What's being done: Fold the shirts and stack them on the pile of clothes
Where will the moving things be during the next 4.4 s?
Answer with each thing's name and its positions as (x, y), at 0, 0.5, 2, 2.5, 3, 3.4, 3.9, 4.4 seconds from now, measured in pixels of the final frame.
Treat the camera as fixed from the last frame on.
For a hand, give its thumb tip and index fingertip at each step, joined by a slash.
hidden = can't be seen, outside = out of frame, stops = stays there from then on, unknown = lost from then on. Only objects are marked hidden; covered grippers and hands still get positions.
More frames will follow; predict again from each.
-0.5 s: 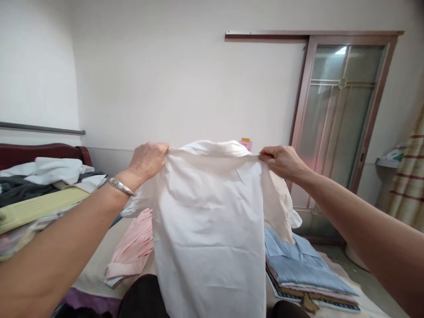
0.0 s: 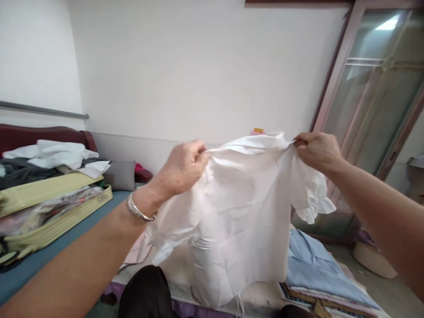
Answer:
white short-sleeved blouse: (242, 212) (228, 210) (197, 213) (215, 223) (215, 248) (220, 173) (213, 206) (211, 220)
left hand: (211, 154)/(208, 162) (206, 184)/(203, 191) (178, 176)/(175, 177) (159, 156)/(158, 158) (177, 184)/(175, 181) (186, 135)/(182, 135) (175, 217)/(178, 217) (181, 246)/(180, 244)
right hand: (300, 145)/(292, 142) (231, 143)/(229, 144) (222, 183)/(216, 183) (267, 167)/(265, 169) unknown

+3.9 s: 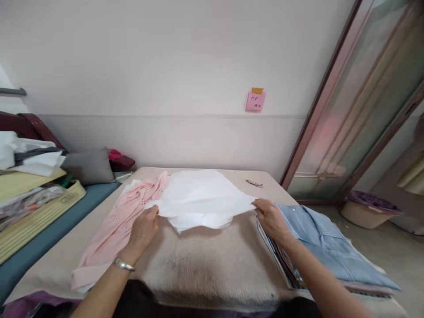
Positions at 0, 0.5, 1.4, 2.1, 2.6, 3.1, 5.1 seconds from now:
white short-sleeved blouse: (202, 196) (203, 210) (204, 211) (204, 213) (204, 213) (205, 212) (211, 209)
left hand: (154, 216)/(158, 216) (168, 247)/(166, 245) (177, 250)/(175, 237) (192, 254)/(194, 252) (197, 254)/(195, 251) (190, 251)/(187, 250) (189, 242)/(193, 234)
right hand: (259, 208)/(250, 206) (238, 245)/(241, 246) (230, 237)/(234, 236) (217, 257)/(218, 246) (216, 264)/(217, 260) (222, 254)/(225, 252) (194, 188)/(194, 190)

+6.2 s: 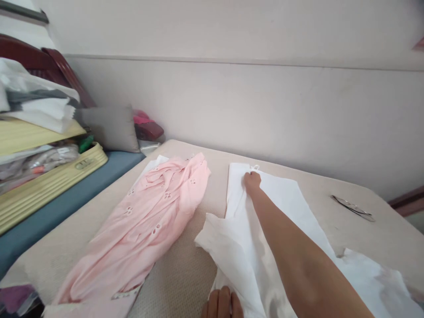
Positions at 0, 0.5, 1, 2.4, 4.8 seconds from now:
white short-sleeved blouse: (278, 243) (285, 245) (283, 257) (288, 260) (275, 246)
right hand: (242, 172)/(246, 173) (232, 182)/(236, 176) (221, 260)/(222, 252) (304, 293)/(308, 274) (224, 180)/(229, 174)

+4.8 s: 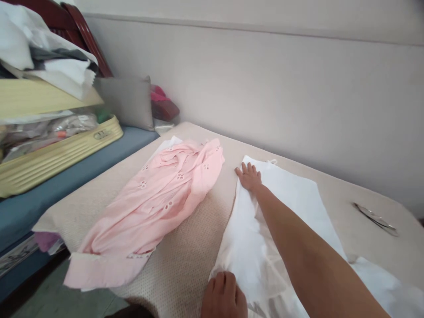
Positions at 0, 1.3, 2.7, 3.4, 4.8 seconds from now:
white short-sleeved blouse: (282, 238) (303, 254) (306, 265) (308, 270) (304, 259)
right hand: (238, 168)/(243, 163) (309, 303)/(301, 285) outside/(224, 299) outside/(219, 289) outside/(248, 294)

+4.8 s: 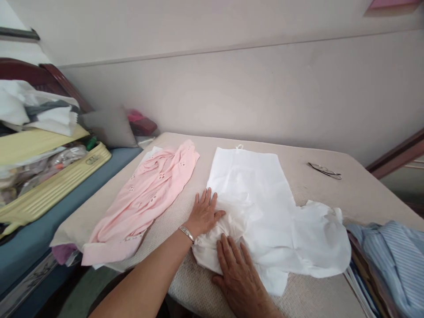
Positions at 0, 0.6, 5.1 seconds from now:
white short-sleeved blouse: (255, 210) (252, 212) (234, 186)
left hand: (224, 212)/(216, 194) (223, 212)/(216, 195) (230, 226)/(215, 201)

